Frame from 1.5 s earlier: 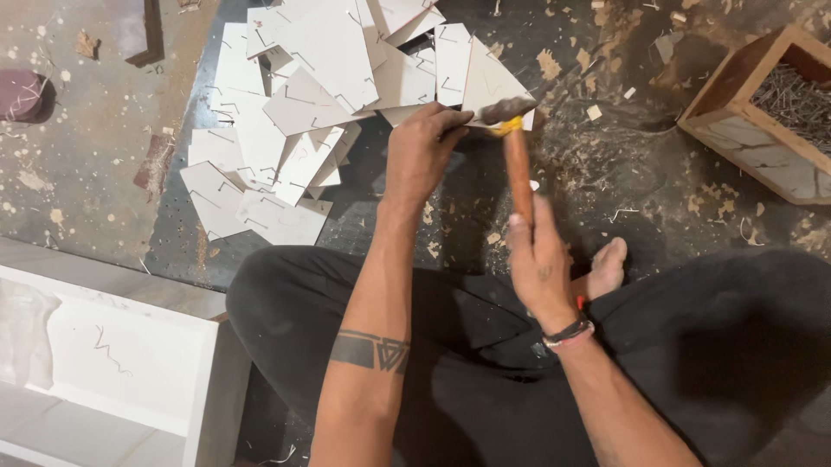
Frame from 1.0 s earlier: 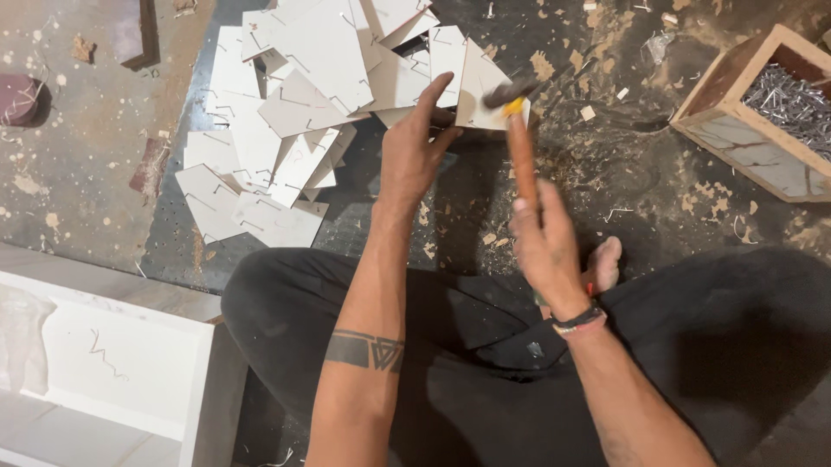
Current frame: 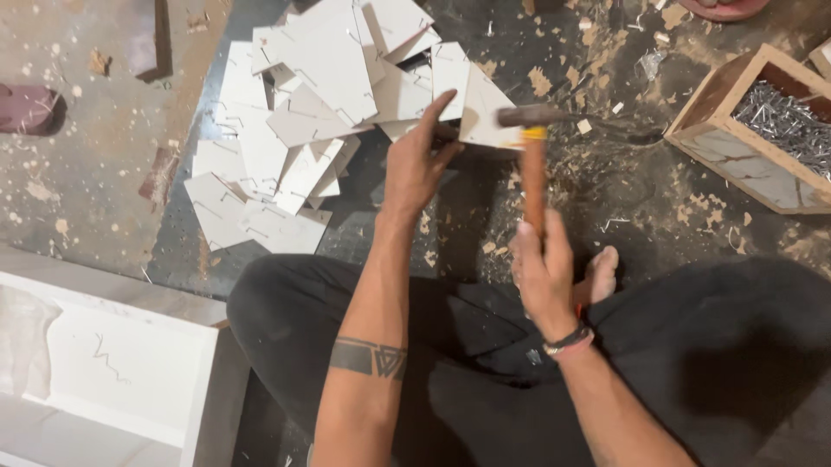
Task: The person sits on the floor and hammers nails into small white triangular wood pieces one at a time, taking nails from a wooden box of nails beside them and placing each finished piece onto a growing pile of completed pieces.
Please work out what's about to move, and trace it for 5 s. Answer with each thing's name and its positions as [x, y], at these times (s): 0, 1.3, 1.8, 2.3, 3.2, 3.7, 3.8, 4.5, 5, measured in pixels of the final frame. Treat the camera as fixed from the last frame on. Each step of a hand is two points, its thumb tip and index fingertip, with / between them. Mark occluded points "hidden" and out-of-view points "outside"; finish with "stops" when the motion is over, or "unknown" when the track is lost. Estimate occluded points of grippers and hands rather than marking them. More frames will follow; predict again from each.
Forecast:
wooden-handled hammer: [534, 182] [527, 195] [583, 191] [551, 184] [566, 230] stops
white trapezoid wood piece: [486, 112] [489, 114] [487, 127] [474, 222] [500, 185] [496, 183] [494, 182] [520, 156] [528, 145]
brown laminated wood block: hidden hidden hidden hidden outside outside outside [431, 160] [437, 178]
left hand: [459, 150]/[449, 90] [465, 155]/[459, 107] [469, 147]/[460, 138] [466, 158]/[467, 158] [464, 92]/[455, 86] outside outside [422, 158]/[404, 147] [419, 190]/[404, 155]
right hand: [524, 227]/[522, 214] [509, 234]/[515, 230] [553, 210]/[550, 210] [562, 184]/[558, 169] [530, 198]/[535, 180] [529, 200]/[530, 188] [529, 199]/[528, 186] [551, 174]/[551, 161] [556, 165]/[554, 152]

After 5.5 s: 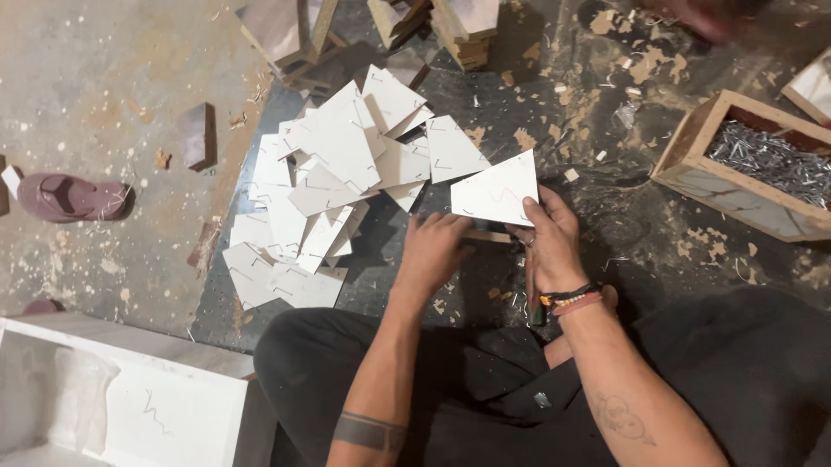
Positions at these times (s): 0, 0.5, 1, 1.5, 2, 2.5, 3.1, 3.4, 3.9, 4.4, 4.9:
white trapezoid wood piece: [500, 192] [506, 194] [513, 191] [518, 191] [499, 198] [498, 197] [516, 192] [499, 193] [493, 187] [485, 201] [489, 199]
brown laminated wood block: [484, 237] [478, 244] [465, 230] [458, 236] [462, 231] [468, 234] [456, 217] [458, 231] [489, 228] [482, 236] [492, 238]
left hand: [469, 249]/[469, 227] [451, 243]/[453, 231] [463, 242]/[456, 225] [430, 254]/[428, 226] [438, 250]/[436, 221] [443, 248]/[438, 223] [438, 233]/[432, 214] [461, 246]/[450, 227] [465, 243]/[461, 227] [469, 241]/[448, 229] [463, 227]/[446, 201]
right hand: [529, 200]/[525, 188] [539, 206]/[533, 194] [545, 205]/[538, 194] [549, 206]/[544, 193] [530, 212]/[524, 198] [530, 211]/[525, 198] [544, 208]/[537, 196] [533, 207]/[525, 192] [523, 193]/[521, 177] [502, 211]/[501, 203] [518, 248]/[521, 211]

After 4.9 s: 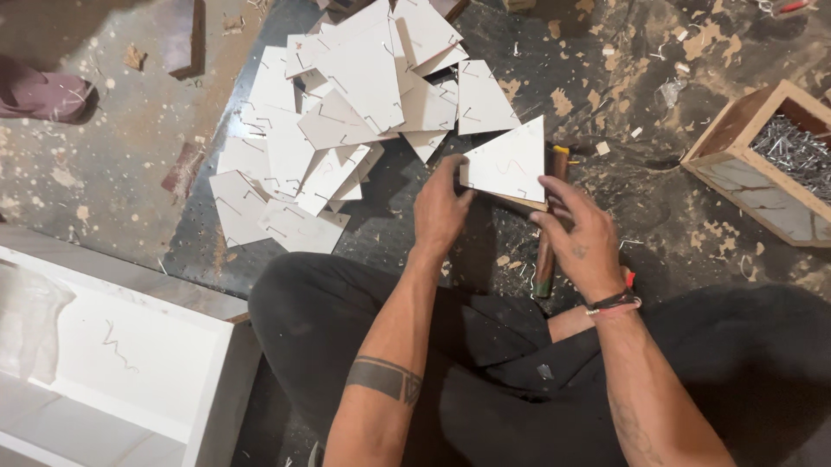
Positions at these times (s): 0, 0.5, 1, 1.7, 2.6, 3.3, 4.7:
wooden-handled hammer: [548, 240] [548, 240] [548, 240] [548, 240] [548, 240] [548, 240] [570, 204]
white trapezoid wood piece: [509, 162] [504, 157] [514, 152] [521, 155] [527, 155] [530, 160] [529, 162]
brown laminated wood block: [509, 204] [510, 199] [511, 194] [513, 197] [525, 198] [528, 201] [531, 204]
left hand: [474, 188]/[461, 158] [465, 186]/[454, 175] [472, 184]/[462, 175] [474, 181]/[469, 172] [509, 182]/[476, 171] [518, 176]/[480, 166] [521, 180]/[482, 167]
right hand: [534, 218]/[543, 180] [548, 188]/[548, 164] [549, 188]/[555, 174] [553, 193]/[560, 185] [560, 196]/[565, 192] [559, 203]/[564, 199] [564, 229]/[582, 214]

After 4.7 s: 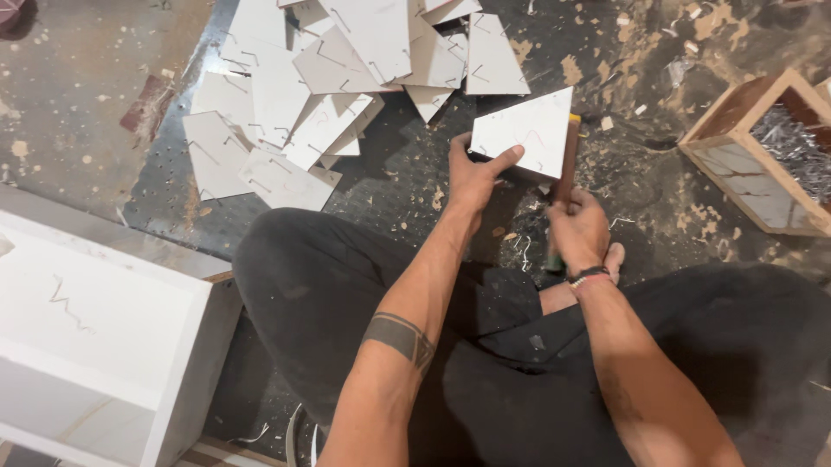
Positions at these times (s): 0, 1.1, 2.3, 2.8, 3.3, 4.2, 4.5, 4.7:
wooden-handled hammer: [565, 179] [602, 203] [598, 139] stops
white trapezoid wood piece: [528, 132] [550, 129] stops
left hand: [520, 151]/[478, 135] [529, 152]/[488, 137] [500, 167]/[490, 143] [512, 174]/[523, 116] [491, 169]/[480, 127] [500, 157]/[490, 141] [491, 145]/[489, 139] [494, 144]/[494, 142]
right hand: [554, 204]/[571, 191] [649, 244]/[649, 199] [582, 175]/[590, 160] [583, 177]/[590, 166] stops

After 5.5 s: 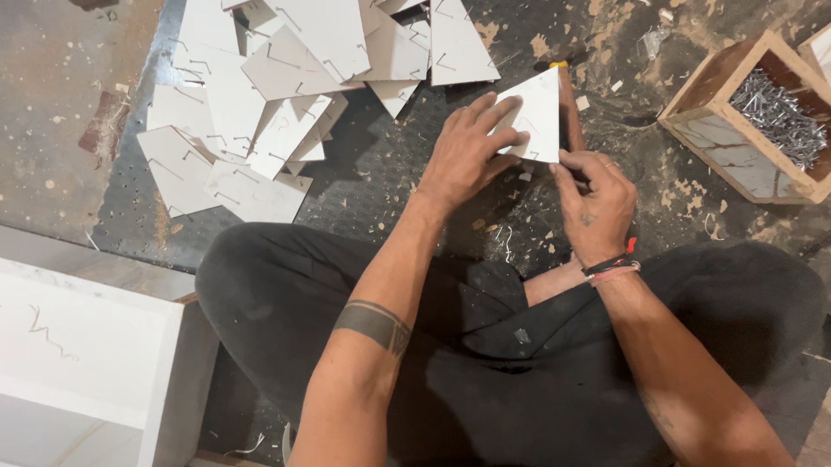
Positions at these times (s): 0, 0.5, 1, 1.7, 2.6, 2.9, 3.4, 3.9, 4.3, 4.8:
wooden-handled hammer: [574, 127] [574, 127] [574, 127] [579, 139] [663, 230] [649, 193] [673, 194] [653, 183] [692, 173] [613, 178]
white trapezoid wood piece: [532, 117] [535, 118] [536, 116] [537, 117] [541, 116] [545, 112] [552, 112] [560, 111] stops
right hand: [556, 165]/[563, 156] [528, 166]/[565, 160] [538, 150]/[569, 155] [574, 180]/[594, 153] [661, 274]/[664, 246] [684, 268]/[685, 241] [695, 261]/[694, 232] [675, 242]/[667, 242] [692, 237]/[672, 229] [630, 238]/[619, 224]

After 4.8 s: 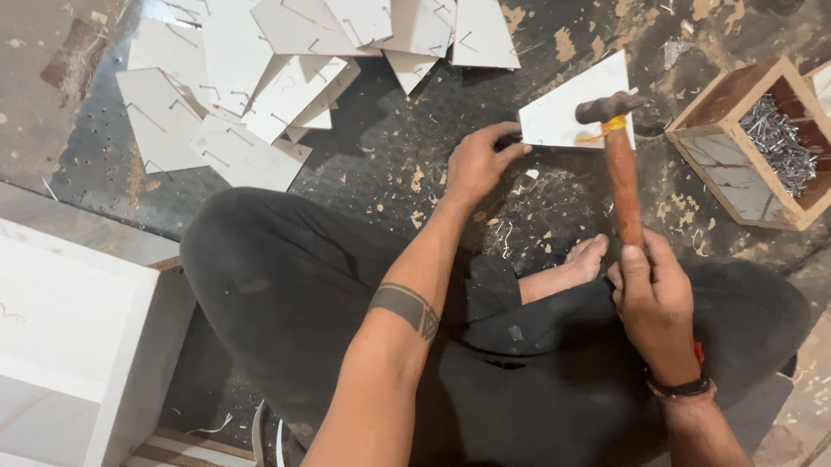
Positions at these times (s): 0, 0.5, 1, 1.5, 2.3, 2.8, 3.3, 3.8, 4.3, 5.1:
wooden-handled hammer: [625, 184] [603, 190] [752, 147] [740, 136] [630, 143] [597, 144] [611, 152] [623, 157] [608, 148] [600, 173]
white trapezoid wood piece: [574, 109] [588, 107] [650, 104] [659, 91] [550, 90] [571, 90] [589, 92] [587, 93] [549, 91] [576, 90]
left hand: [528, 146]/[520, 128] [530, 141]/[527, 132] [578, 181]/[567, 148] [607, 144]/[586, 121] [484, 105]/[496, 104] [514, 103]/[517, 102] [526, 111]/[531, 110] [528, 114]/[533, 113] [495, 110]/[506, 98] [522, 127]/[515, 106]
right hand: [628, 246]/[617, 231] [648, 231]/[652, 208] [736, 214]/[710, 207] [726, 203]/[687, 194] [632, 200]/[613, 192] [625, 209]/[624, 186] [637, 214]/[638, 188] [643, 211]/[641, 197] [618, 208]/[608, 196] [613, 216]/[622, 189]

